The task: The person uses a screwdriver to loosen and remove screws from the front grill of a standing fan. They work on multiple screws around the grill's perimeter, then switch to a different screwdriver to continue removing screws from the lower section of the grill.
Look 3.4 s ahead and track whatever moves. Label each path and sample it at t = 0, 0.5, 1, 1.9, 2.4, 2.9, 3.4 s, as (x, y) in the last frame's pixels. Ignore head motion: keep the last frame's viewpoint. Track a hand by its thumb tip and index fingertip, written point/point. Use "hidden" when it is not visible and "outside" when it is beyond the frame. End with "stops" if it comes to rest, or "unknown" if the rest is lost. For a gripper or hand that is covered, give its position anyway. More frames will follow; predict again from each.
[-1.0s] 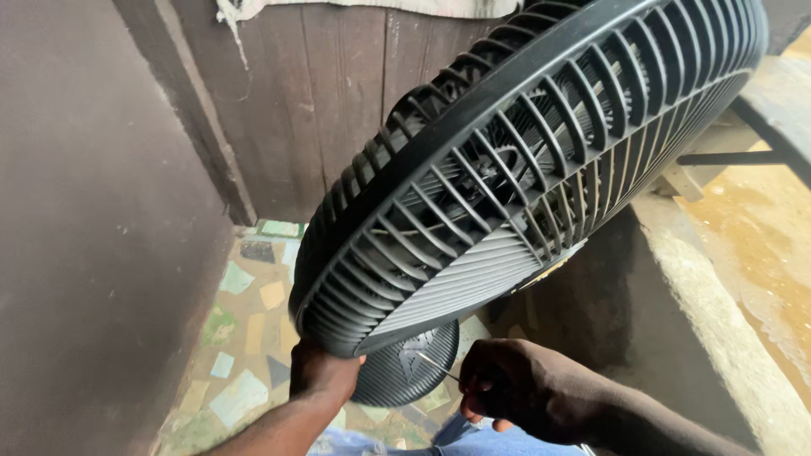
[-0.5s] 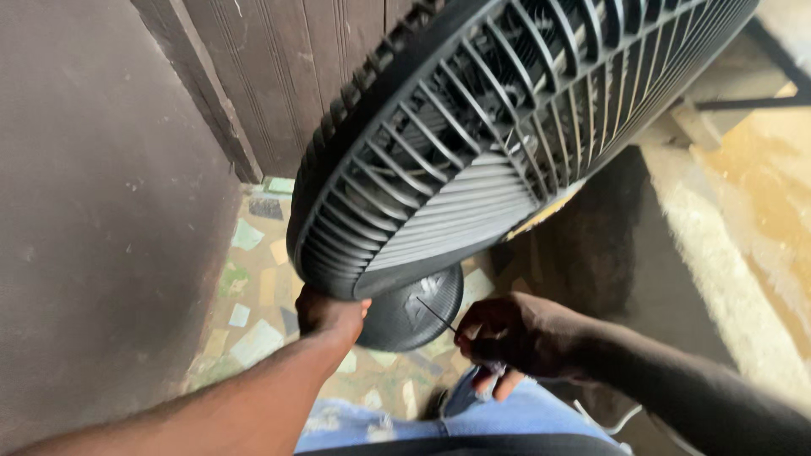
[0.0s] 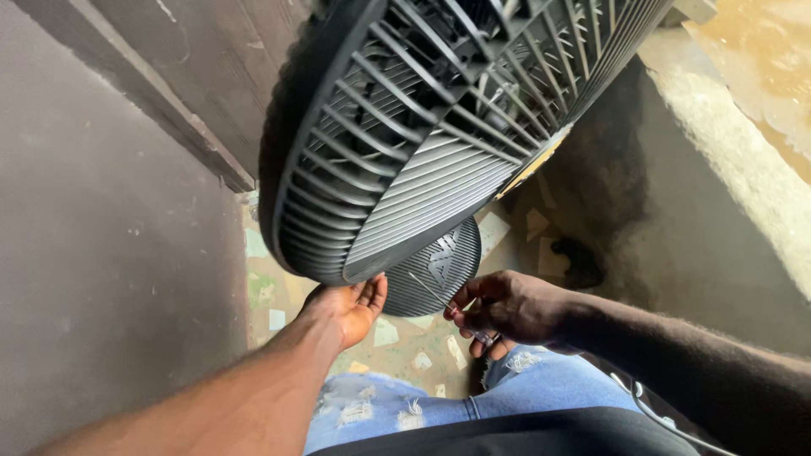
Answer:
black standing fan: (437, 127) (405, 153) (372, 189) (392, 191) (327, 185) (315, 187) (310, 176)
small red-handled screwdriver: (454, 310) (447, 313) (422, 295) (415, 308) (413, 302) (406, 305) (406, 301)
left hand: (357, 262)/(365, 263) (347, 257)/(369, 265) (356, 259)/(373, 263) (352, 248)/(370, 253) (339, 260)/(356, 264) stops
right hand: (460, 325)/(451, 323) (453, 327)/(446, 324) (425, 301)/(423, 298) (414, 309)/(415, 316) (412, 305)/(411, 308) (405, 307)/(404, 312) (404, 302)/(403, 312)

